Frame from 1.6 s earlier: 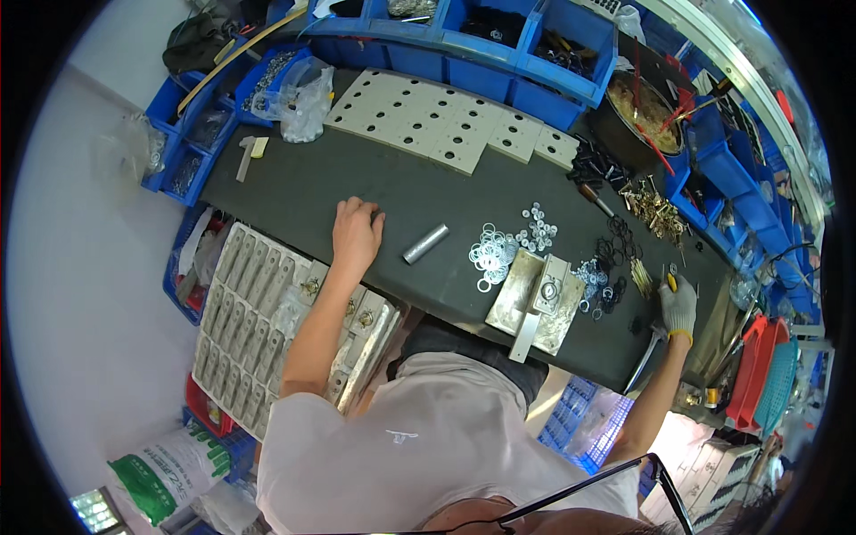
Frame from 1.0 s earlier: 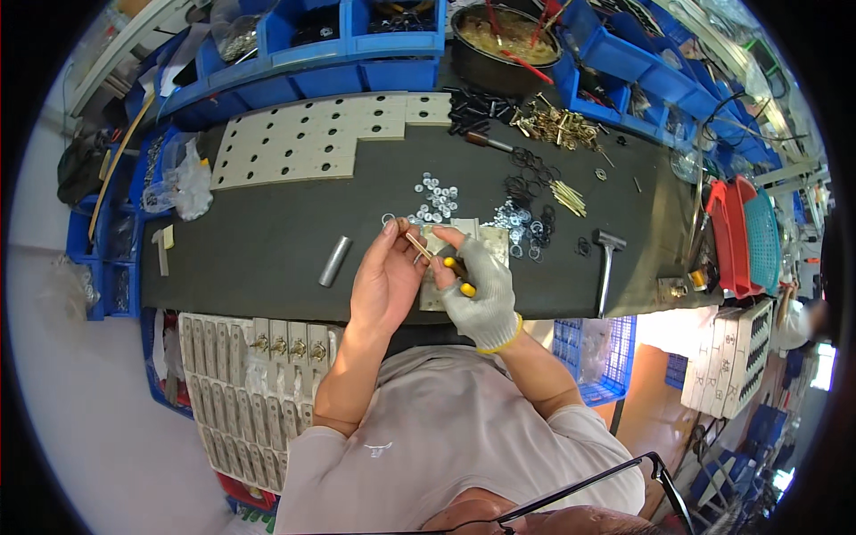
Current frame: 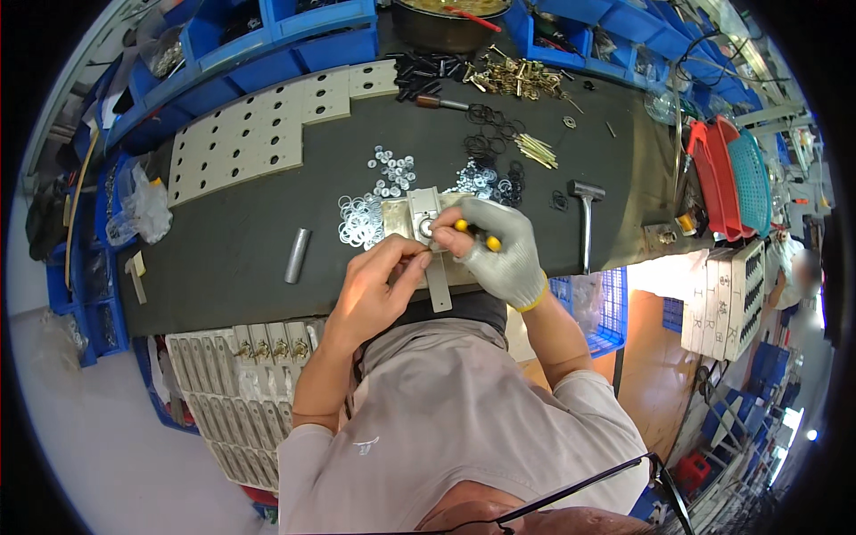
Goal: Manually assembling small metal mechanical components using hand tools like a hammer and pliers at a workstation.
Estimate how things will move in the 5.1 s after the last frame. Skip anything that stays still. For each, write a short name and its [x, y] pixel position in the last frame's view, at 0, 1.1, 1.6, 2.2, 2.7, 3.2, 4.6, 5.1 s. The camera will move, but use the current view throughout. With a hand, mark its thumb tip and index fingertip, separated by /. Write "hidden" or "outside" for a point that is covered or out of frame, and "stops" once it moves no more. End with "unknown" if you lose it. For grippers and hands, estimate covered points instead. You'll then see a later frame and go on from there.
yellow-handled circlip pliers: [476, 234] [446, 220] [444, 234] [544, 91] [488, 219] [457, 230] [499, 187] [486, 190]
left hand: [425, 260]/[423, 253] [438, 236]/[409, 184] [434, 236]/[407, 191] [430, 245]/[401, 199] [435, 243]/[404, 182] [433, 240]/[414, 185] [434, 233]/[422, 195] [436, 235]/[422, 197]
right hand: [440, 235]/[444, 223] [431, 224]/[442, 212] [438, 237]/[443, 222] [537, 94]/[542, 91] [453, 228]/[467, 210] [440, 236]/[442, 222] [575, 159]/[477, 208] [549, 146]/[468, 192]

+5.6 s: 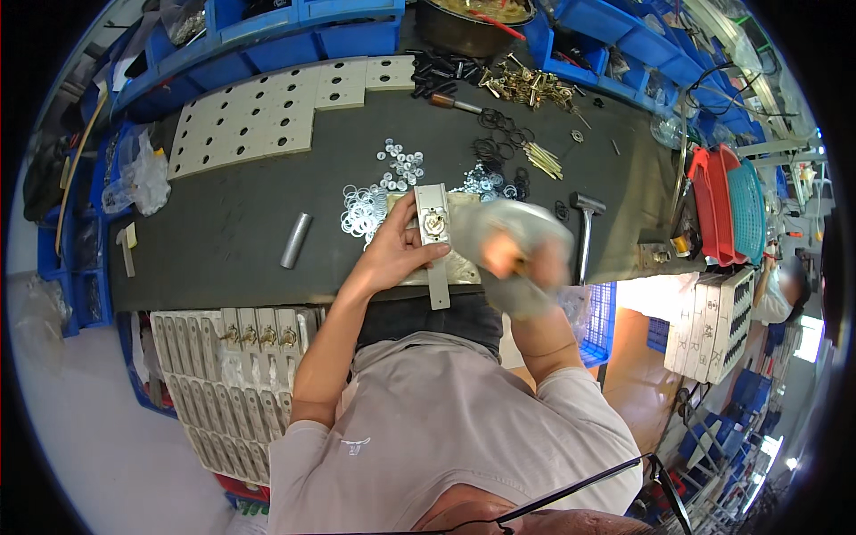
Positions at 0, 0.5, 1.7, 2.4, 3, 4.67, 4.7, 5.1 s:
yellow-handled circlip pliers: [510, 255] [444, 226] [549, 193] [544, 204] [560, 225] [550, 233] [550, 233] [542, 232]
left hand: [445, 246]/[422, 187] [444, 251]/[430, 194] [442, 230]/[434, 199] [419, 232]/[428, 210] stops
right hand: [547, 232]/[486, 259] [449, 233]/[442, 223] [615, 194]/[543, 178] [580, 196]/[558, 178] [611, 215]/[591, 214] [589, 236]/[569, 207] [588, 237]/[570, 209] [567, 234]/[553, 208]

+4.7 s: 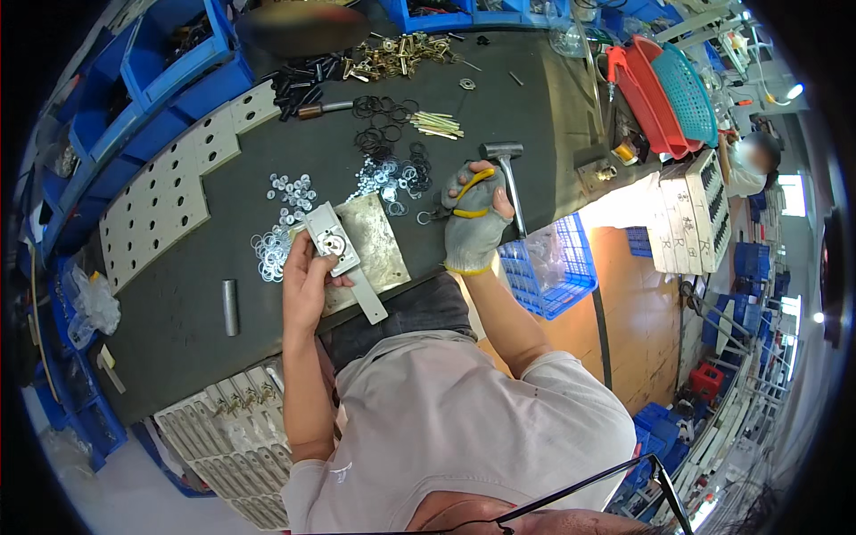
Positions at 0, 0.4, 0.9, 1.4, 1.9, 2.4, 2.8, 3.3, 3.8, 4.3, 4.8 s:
yellow-handled circlip pliers: [461, 201] [450, 204] [449, 203] [448, 210] [431, 205] [394, 212] [350, 222] [316, 219] [317, 237] [312, 231] [337, 213]
black circlip: [424, 218] hidden hidden hidden hidden [341, 244] [305, 252] hidden hidden hidden hidden
right hand: [504, 190]/[475, 165] [475, 198]/[457, 173] [472, 204]/[453, 173] [470, 208]/[445, 180] [447, 207]/[434, 209] [458, 220]/[420, 202] [418, 234]/[368, 220] [342, 216]/[322, 224] [346, 271]/[313, 239] [344, 215]/[289, 199] [344, 159]/[335, 218]

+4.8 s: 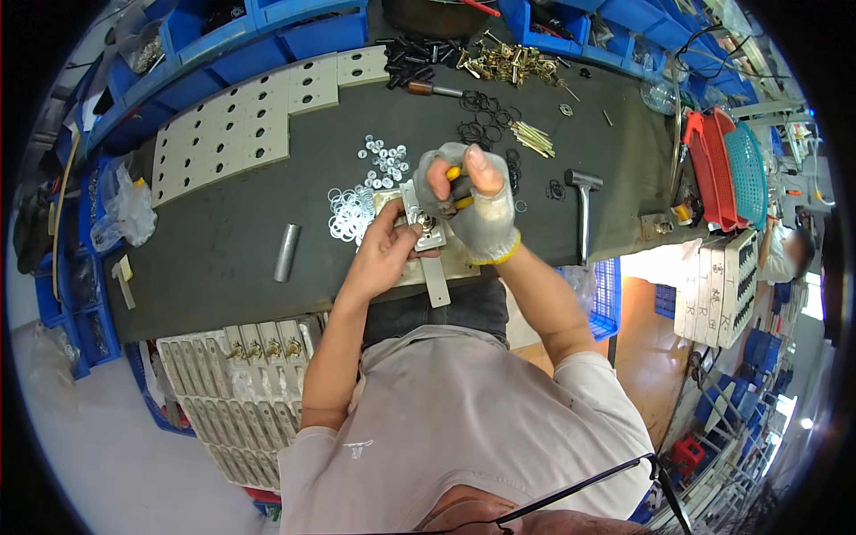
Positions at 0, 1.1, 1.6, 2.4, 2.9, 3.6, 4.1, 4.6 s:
yellow-handled circlip pliers: [455, 191] [521, 187] [474, 225] [413, 275] [436, 255] [437, 253] [433, 254] [482, 176]
beige metal handle with base plate: [428, 241] [424, 237] [426, 244] [318, 266] [189, 411] [213, 398] [218, 382] [220, 367]
small brass fitting: [427, 223] [422, 217] [394, 207] [241, 330] [202, 369] [223, 353] [228, 348] hidden
left hand: [416, 225]/[420, 199] [441, 239]/[416, 195] [436, 216]/[425, 172] [322, 234]/[330, 207] [205, 366]/[186, 360] [236, 363]/[217, 349] [237, 367]/[228, 355] [199, 391]/[178, 380]
right hand: [480, 144]/[446, 196] [609, 181]/[503, 167] [444, 229]/[427, 258] [403, 299]/[400, 259] [409, 237]/[409, 234] [409, 230]/[415, 234] [409, 235]/[413, 238] [462, 184]/[469, 174]

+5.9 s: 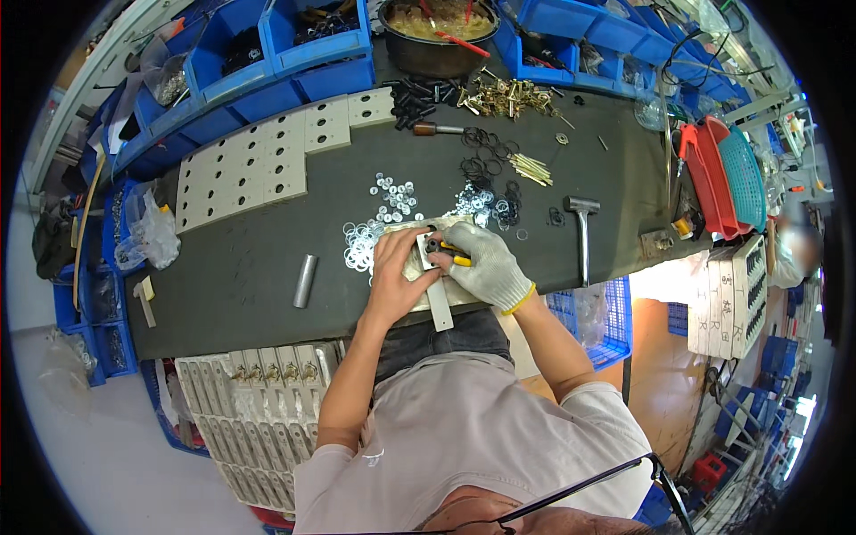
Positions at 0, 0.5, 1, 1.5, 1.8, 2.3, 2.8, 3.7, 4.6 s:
yellow-handled circlip pliers: [455, 255] [519, 191] [491, 209] [461, 247] [473, 267] [404, 182] [469, 222] [458, 258] [481, 216]
left hand: [432, 272]/[425, 231] [440, 277]/[425, 237] [445, 277]/[427, 237] [446, 276]/[429, 235] [441, 273]/[430, 232] [444, 265]/[434, 246] [439, 265]/[433, 245] [439, 275]/[428, 234] [455, 199]/[454, 195]
right hand: [437, 261]/[438, 236] [511, 192]/[514, 184] [481, 211]/[485, 199] [440, 259]/[443, 246] [449, 277]/[442, 253] [396, 186]/[396, 176] [455, 225]/[463, 216] [442, 261]/[444, 246] [481, 220]/[484, 206]

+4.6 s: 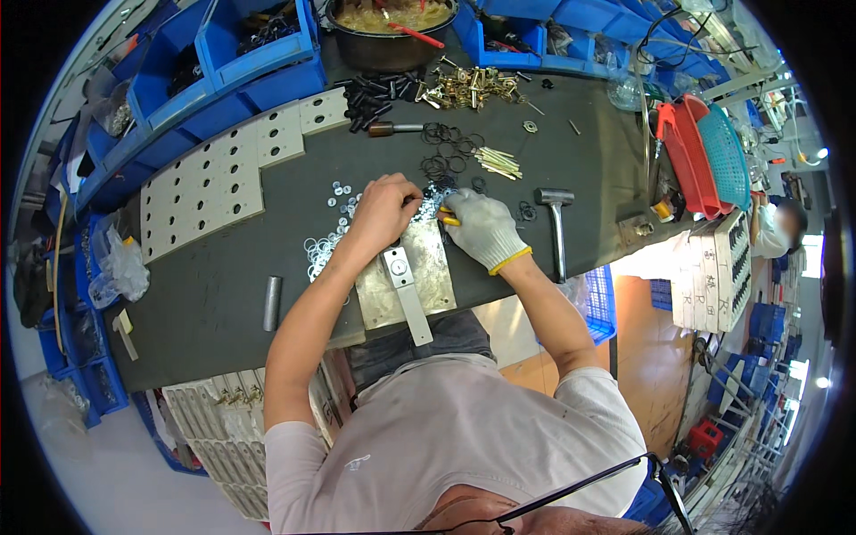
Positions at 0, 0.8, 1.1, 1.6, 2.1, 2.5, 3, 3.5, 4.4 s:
yellow-handled circlip pliers: [448, 217] [431, 279] [425, 276] [427, 271] [437, 267] [517, 146] [513, 179] [514, 235] [451, 310]
beige rectangular base plate with hole: [322, 111] [322, 111] [322, 111] [322, 111] [322, 111] [322, 110] [281, 177] [335, 291] [384, 287]
left hand: [418, 201]/[418, 197] [393, 252]/[392, 248] [396, 254]/[390, 249] [384, 258]/[391, 251] [369, 233]/[376, 216] [318, 136]/[305, 114] [279, 161]/[271, 158] [315, 270]/[333, 261] [346, 274]/[381, 246]
right hand: [448, 221]/[450, 206] [414, 279]/[422, 271] [409, 277]/[419, 268] [408, 274]/[419, 259] [412, 283]/[420, 262] [558, 128]/[520, 116] [552, 155]/[523, 162] [554, 217]/[511, 205] [491, 341]/[464, 296]

